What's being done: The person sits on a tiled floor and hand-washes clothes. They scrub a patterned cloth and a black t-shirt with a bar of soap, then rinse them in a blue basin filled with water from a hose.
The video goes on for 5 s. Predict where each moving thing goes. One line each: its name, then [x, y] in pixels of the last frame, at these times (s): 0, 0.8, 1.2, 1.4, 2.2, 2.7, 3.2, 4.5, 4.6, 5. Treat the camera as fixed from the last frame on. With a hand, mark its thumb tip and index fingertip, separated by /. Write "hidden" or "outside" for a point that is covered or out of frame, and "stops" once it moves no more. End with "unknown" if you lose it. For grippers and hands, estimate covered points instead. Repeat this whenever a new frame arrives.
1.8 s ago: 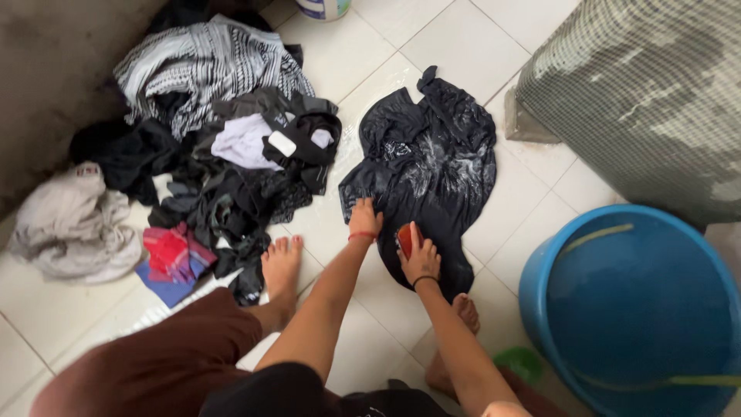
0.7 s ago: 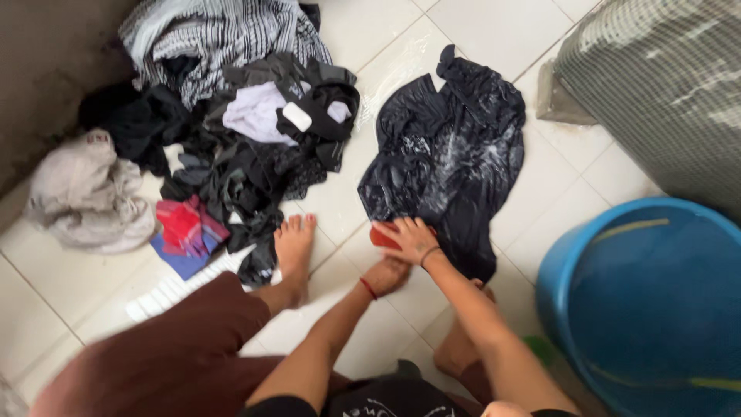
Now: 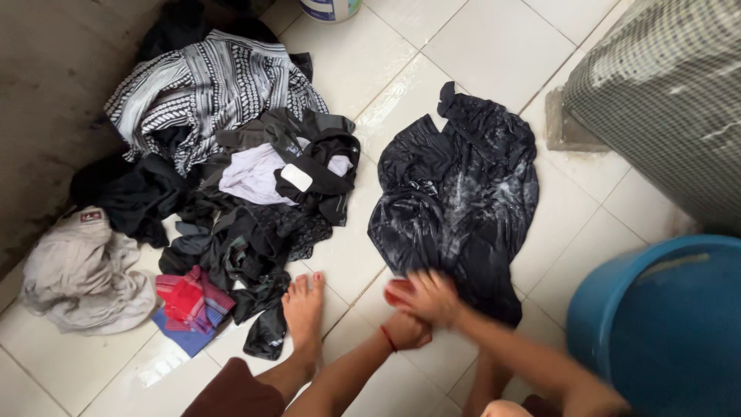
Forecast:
black t-shirt: [461, 203] [460, 225] [468, 231] [473, 228] [471, 233] [460, 230] [459, 230] [489, 239] stops
red scrub brush with white bristles: [405, 292] [431, 287] [476, 297] [453, 297] [468, 297] [497, 227] [467, 211] [446, 329] [448, 327] [417, 294]
left hand: [429, 334]/[428, 324] [382, 279]/[385, 264] [413, 318]/[410, 318] [409, 294]/[405, 291] [424, 323]/[425, 316] [408, 328]/[414, 316] [419, 338]/[424, 326] [401, 259]/[398, 230] [398, 269]/[398, 242] [417, 320]/[420, 314]
right hand: [394, 288]/[382, 269] [423, 297]/[443, 268] [466, 307]/[483, 274] [446, 307]/[468, 277] [454, 298]/[479, 270] [467, 239]/[489, 225] [455, 216]/[473, 190] [452, 348]/[438, 312] [454, 344]/[442, 307] [408, 309]/[405, 275]

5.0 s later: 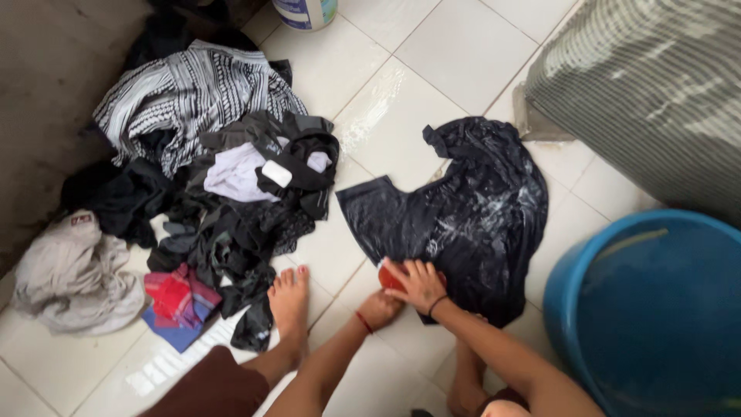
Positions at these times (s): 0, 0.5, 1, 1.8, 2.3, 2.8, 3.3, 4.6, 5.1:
red scrub brush with white bristles: [396, 277] [390, 238] [382, 185] [417, 253] [397, 207] [378, 221] [406, 221] [397, 261] [403, 249]
left hand: [399, 305]/[402, 299] [402, 306]/[406, 294] [397, 302]/[403, 291] [371, 292]/[376, 271] [371, 284]/[369, 267] [372, 285]/[368, 266] [385, 270]/[381, 259] [391, 314]/[382, 311] [389, 306]/[376, 305]
right hand: [388, 292]/[383, 259] [389, 244]/[383, 222] [374, 180]/[384, 160] [407, 263]/[422, 237] [383, 221]/[387, 200] [372, 223]/[372, 208] [401, 227]/[420, 199] [398, 245]/[404, 225] [406, 259]/[404, 236]

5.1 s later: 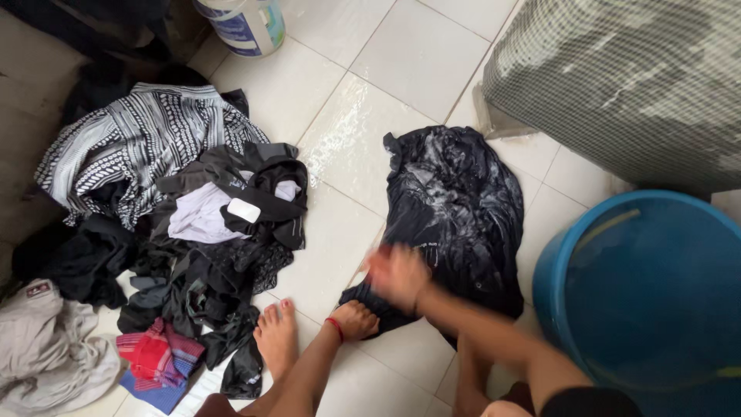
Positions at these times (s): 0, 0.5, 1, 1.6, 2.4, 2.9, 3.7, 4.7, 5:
black t-shirt: [452, 229] [444, 245] [420, 258] [410, 232] [399, 233] [408, 230] [408, 232] [406, 232] [402, 246]
red scrub brush with white bristles: [383, 266] [435, 198] [380, 316] [458, 177] [392, 222] [372, 247] [357, 209] [459, 257] [431, 314]
left hand: [377, 325]/[365, 325] [356, 302]/[342, 299] [296, 289]/[286, 287] [380, 172]/[374, 150] [414, 343]/[429, 323] [412, 350]/[429, 337] [414, 358]/[431, 338] [385, 262]/[379, 234] [374, 263]/[368, 236]
right hand: [388, 277]/[383, 253] [424, 198]/[430, 172] [379, 322]/[383, 286] [448, 187]/[469, 156] [388, 235]/[399, 218] [373, 262]/[376, 249] [357, 216]/[369, 217] [450, 274]/[466, 244] [425, 326]/[440, 294]

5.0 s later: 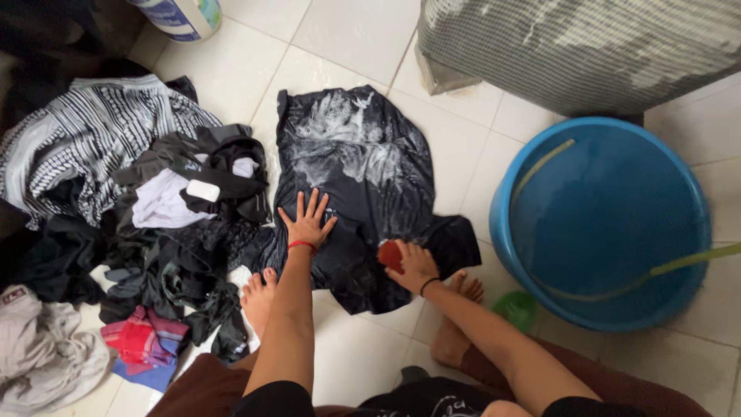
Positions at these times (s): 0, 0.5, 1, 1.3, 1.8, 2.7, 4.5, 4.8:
black t-shirt: [359, 199] [352, 187] [348, 192] [347, 194] [353, 196] [351, 229] [352, 211] [361, 212]
red scrub brush with white bristles: [394, 256] [377, 230] [363, 173] [366, 135] [367, 219] [392, 202] stops
left hand: [335, 219]/[326, 194] [392, 289]/[388, 279] [388, 280]/[381, 281] [388, 280]/[378, 283] [345, 235]/[337, 225] [322, 151]/[299, 139] [375, 173]/[381, 169] [372, 172]/[372, 167]
right hand: [389, 267]/[399, 237] [374, 254]/[364, 234] [372, 189]/[377, 174] [361, 169]/[365, 145] [365, 235]/[366, 204] [351, 199]/[349, 186] [405, 162]/[397, 163] [482, 149]/[479, 142]

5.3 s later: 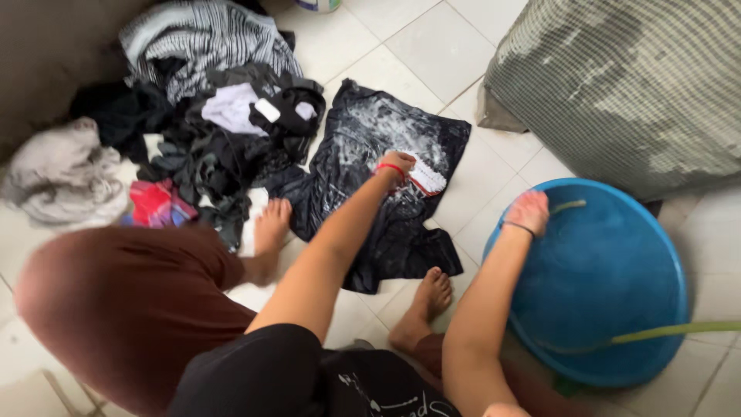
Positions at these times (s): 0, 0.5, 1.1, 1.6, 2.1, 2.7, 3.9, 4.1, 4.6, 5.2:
black t-shirt: [373, 185] [372, 177] [375, 174] [378, 178] [372, 183] [371, 178] [373, 167] [375, 172] [382, 185] [396, 181]
red scrub brush with white bristles: [424, 175] [407, 147] [414, 159] [443, 217] [402, 205] [452, 114] [390, 143] [410, 142] [385, 148] [387, 113]
left hand: [414, 161]/[415, 158] [406, 174]/[403, 167] [384, 246]/[395, 227] [377, 260]/[394, 255] [380, 261]/[402, 250] [381, 259]/[403, 247] [354, 217]/[370, 201] [334, 214]/[352, 192] [376, 247]/[396, 229] [383, 253]/[401, 231]
right hand: [532, 191]/[540, 186] [427, 154]/[426, 148] [413, 183]/[431, 167] [429, 211]/[441, 215] [399, 218]/[414, 202] [428, 143]/[441, 132] [386, 156]/[402, 138] [402, 159]/[419, 143] [380, 173]/[380, 153] [380, 139]/[390, 122]

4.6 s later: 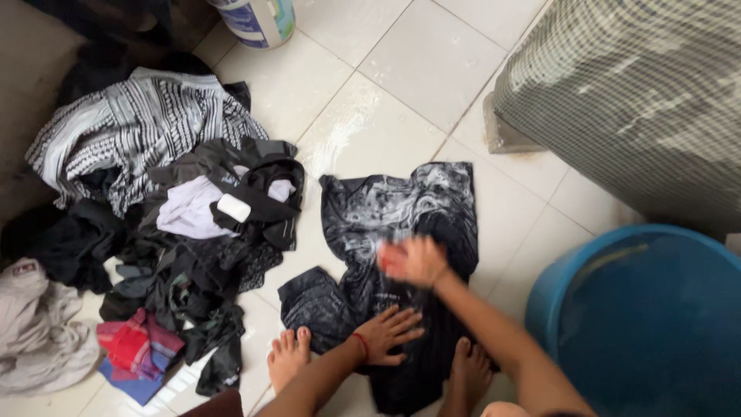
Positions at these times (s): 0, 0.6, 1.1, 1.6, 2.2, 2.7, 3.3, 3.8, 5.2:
black t-shirt: [396, 276] [411, 269] [403, 266] [415, 284] [417, 301] [408, 297] [415, 298] [416, 289] [418, 272]
red scrub brush with white bristles: [395, 258] [391, 215] [362, 227] [405, 278] [430, 285] [455, 219] [458, 196] [347, 270] [461, 169]
left hand: [404, 359]/[423, 331] [413, 366]/[430, 333] [409, 367]/[426, 334] [376, 303]/[371, 289] [387, 316]/[385, 304] [376, 326]/[342, 270] [375, 330]/[350, 268] [354, 282]/[337, 243] [386, 284]/[361, 230]
right hand: [391, 272]/[387, 247] [383, 230]/[392, 203] [353, 245]/[353, 214] [392, 284]/[414, 254] [417, 284]/[439, 263] [440, 229]/[450, 215] [442, 204]/[452, 177] [344, 277]/[354, 249] [444, 180]/[458, 153]

